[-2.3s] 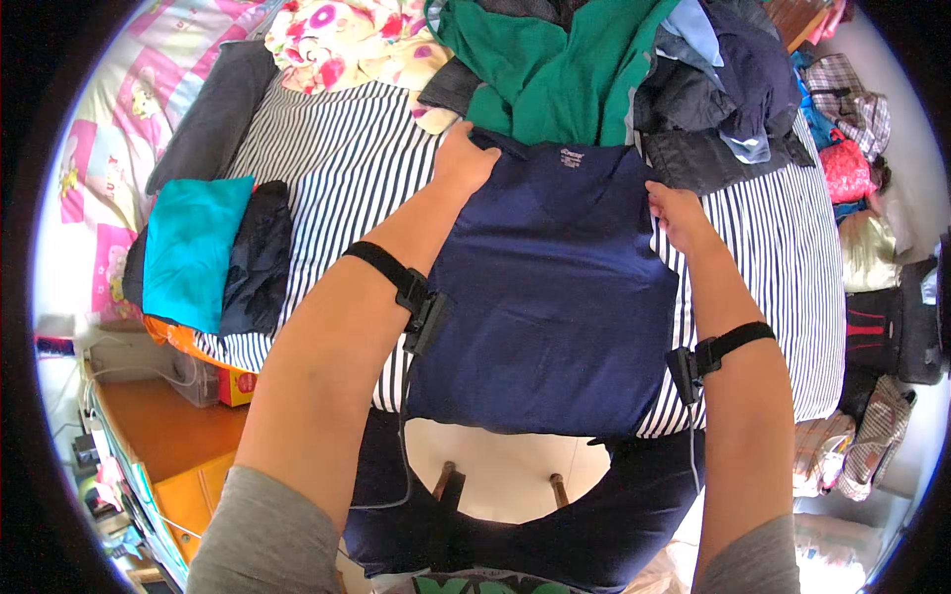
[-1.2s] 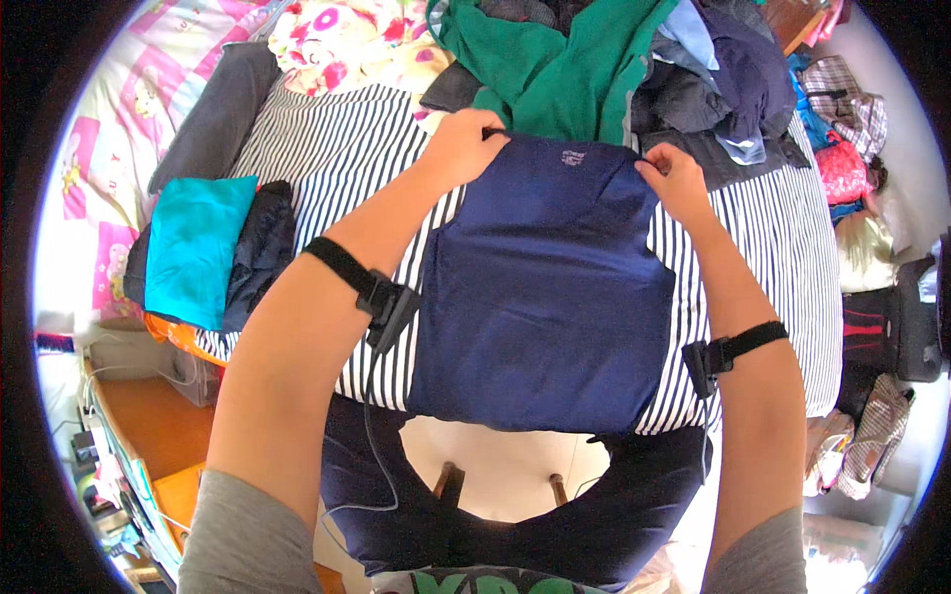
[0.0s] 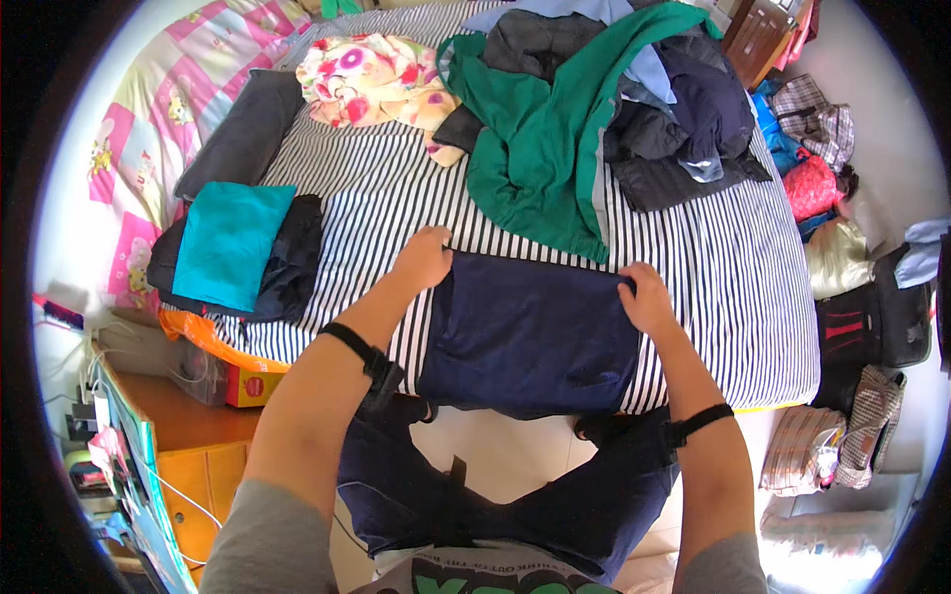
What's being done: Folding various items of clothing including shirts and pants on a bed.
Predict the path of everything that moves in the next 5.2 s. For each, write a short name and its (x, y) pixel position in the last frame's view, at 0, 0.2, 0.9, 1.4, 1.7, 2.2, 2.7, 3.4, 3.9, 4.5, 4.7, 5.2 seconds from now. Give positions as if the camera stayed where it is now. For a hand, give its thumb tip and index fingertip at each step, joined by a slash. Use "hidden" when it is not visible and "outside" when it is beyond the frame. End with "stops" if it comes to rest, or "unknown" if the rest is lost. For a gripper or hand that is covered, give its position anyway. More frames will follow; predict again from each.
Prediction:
navy blue sleeveless shirt: (532, 333) (536, 335) (533, 333) (534, 332) (535, 334) (540, 349) (540, 288) (525, 301) (521, 314) stops
left hand: (449, 254)/(449, 239) (444, 265)/(446, 251) (441, 248)/(436, 251) (450, 240)/(438, 258) (476, 268)/(470, 264) (428, 289)/(420, 273) (413, 185)/(417, 170) (434, 330)/(415, 323) (424, 360)/(405, 365) (436, 303)/(440, 274) (441, 294)/(445, 283) (439, 222)/(436, 225)
right hand: (625, 287)/(625, 275) (634, 288)/(630, 271) (647, 276)/(646, 276) (641, 266)/(642, 283) (622, 285)/(627, 281) (684, 325)/(685, 314) (719, 227)/(712, 211) (613, 345)/(635, 335) (616, 387)/(632, 385) (594, 320)/(601, 302) (593, 322)/(593, 308) (615, 233)/(615, 241)

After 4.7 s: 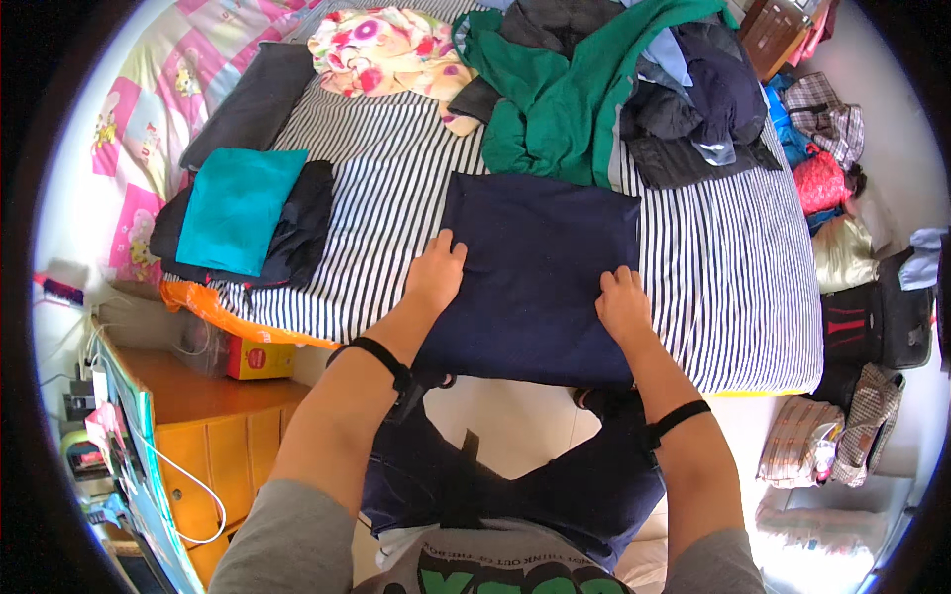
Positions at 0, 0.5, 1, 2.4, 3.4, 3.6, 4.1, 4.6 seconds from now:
left hand: (455, 262)/(458, 251) (453, 191)/(450, 194) (467, 181)/(464, 184) (475, 214)/(456, 190) (479, 188)/(469, 206) (472, 189)/(467, 199) (467, 197)/(465, 201) (470, 198)/(467, 201)
right hand: (606, 296)/(606, 281) (630, 209)/(629, 217) (631, 202)/(635, 205) (615, 232)/(631, 232) (604, 290)/(622, 270) (603, 288)/(623, 271) (612, 237)/(623, 250) (631, 200)/(632, 210)

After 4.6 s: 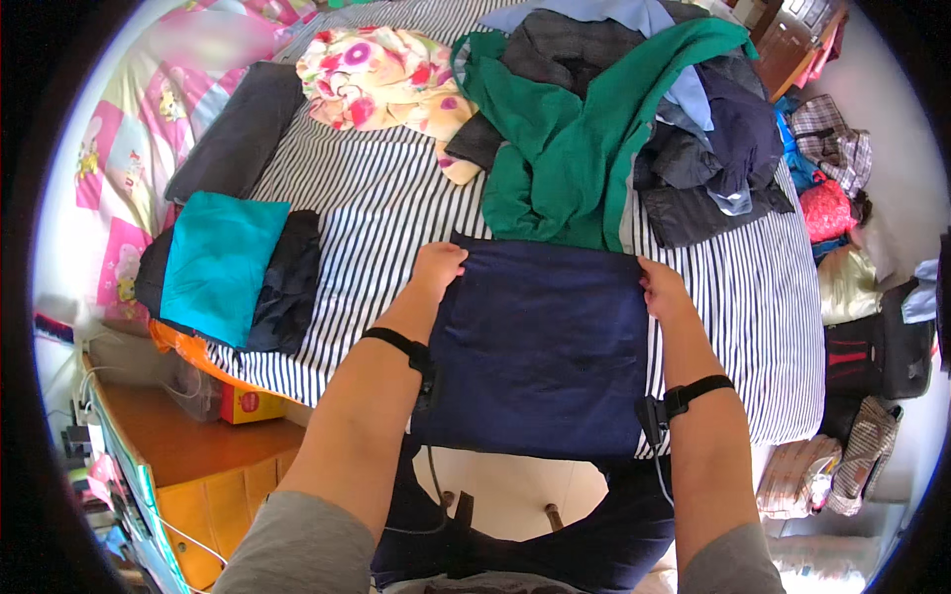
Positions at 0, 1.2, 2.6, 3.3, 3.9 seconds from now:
left hand: (465, 252)/(462, 255) (462, 239)/(450, 229) (452, 329)/(455, 327) (520, 314)/(520, 289) (483, 286)/(453, 248)
right hand: (637, 255)/(637, 265) (635, 267)/(641, 259) (609, 359)/(606, 340) (566, 326)/(565, 294) (575, 300)/(595, 265)

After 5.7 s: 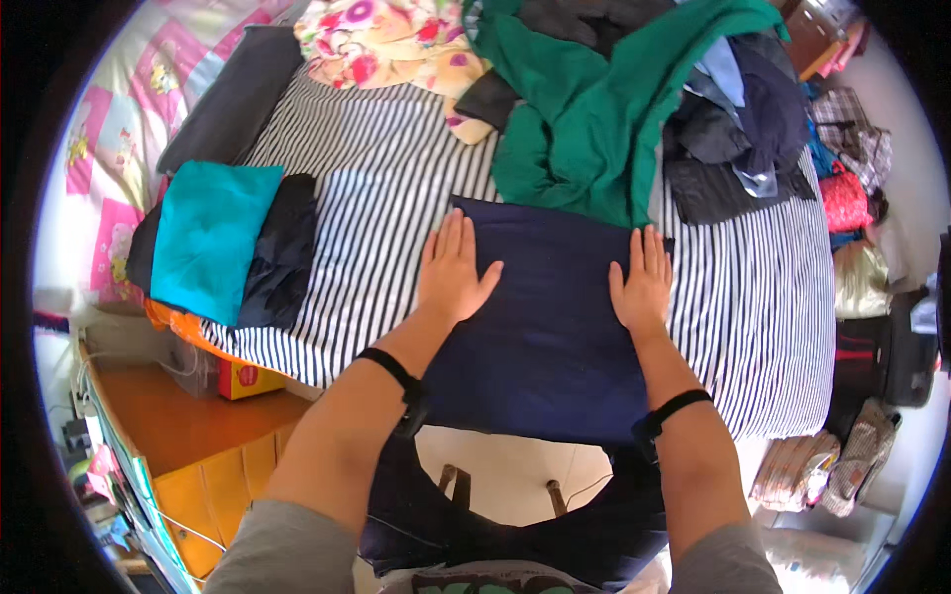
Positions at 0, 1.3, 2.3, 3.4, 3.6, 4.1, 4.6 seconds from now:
navy blue sleeveless shirt: (544, 321) (545, 325) (548, 324) (546, 392) (543, 387) (541, 370) (544, 366)
left hand: (495, 261)/(465, 218) (498, 230)/(484, 192) (469, 219)/(469, 201) (419, 345)/(417, 334) (422, 380)/(421, 372) (440, 378)/(424, 348) (446, 375)/(432, 371)
right hand: (617, 264)/(639, 231) (615, 262)/(635, 229) (643, 246)/(656, 233) (656, 395)/(664, 386) (639, 416)/(644, 411) (628, 410)/(642, 395) (626, 397)/(649, 381)

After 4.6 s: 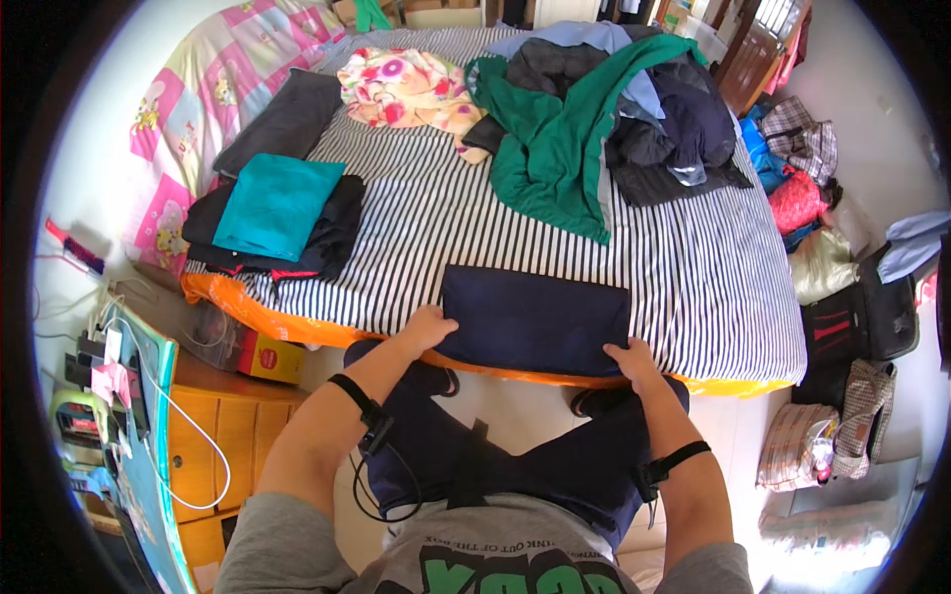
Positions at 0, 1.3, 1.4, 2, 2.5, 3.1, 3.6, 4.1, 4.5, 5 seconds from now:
navy blue sleeveless shirt: (533, 321) (534, 288) stops
left hand: (455, 325)/(444, 327) (444, 305)/(446, 299) (441, 306)/(443, 301) (441, 315)/(439, 310) (527, 307)/(531, 273) (531, 289)/(528, 256) (488, 279)/(483, 248) (473, 290)/(463, 257) (536, 307)/(534, 270) (513, 313)/(508, 275)
right hand: (605, 347)/(625, 341) (616, 331)/(614, 323) (616, 332)/(614, 323) (615, 345)/(614, 335) (546, 308)/(545, 275) (539, 291)/(546, 259) (575, 289)/(598, 261) (581, 304)/(606, 278) (579, 322)/(597, 292) unknown

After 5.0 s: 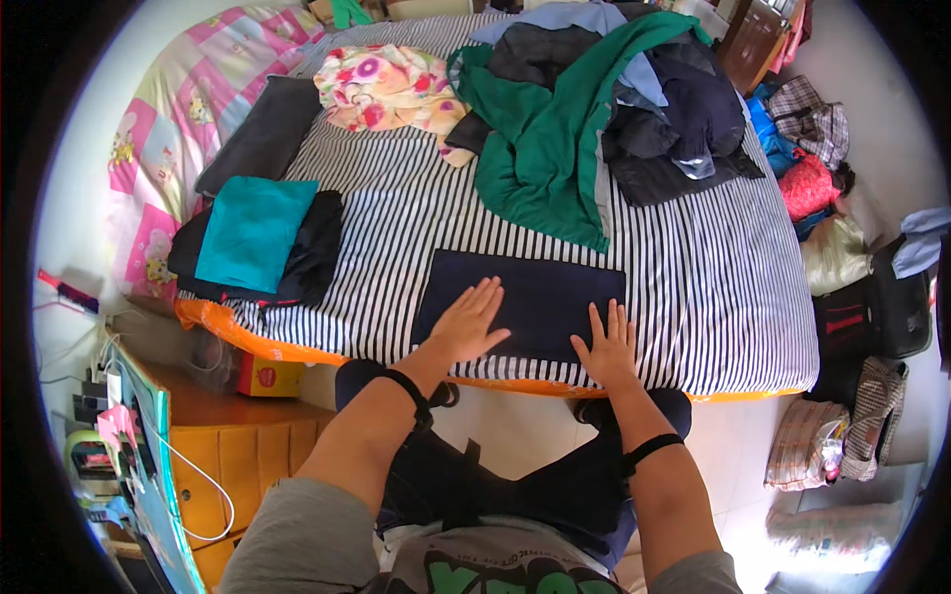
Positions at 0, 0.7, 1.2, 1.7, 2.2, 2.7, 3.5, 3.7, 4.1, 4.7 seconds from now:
left hand: (506, 330)/(498, 288) (468, 333)/(430, 280) unknown

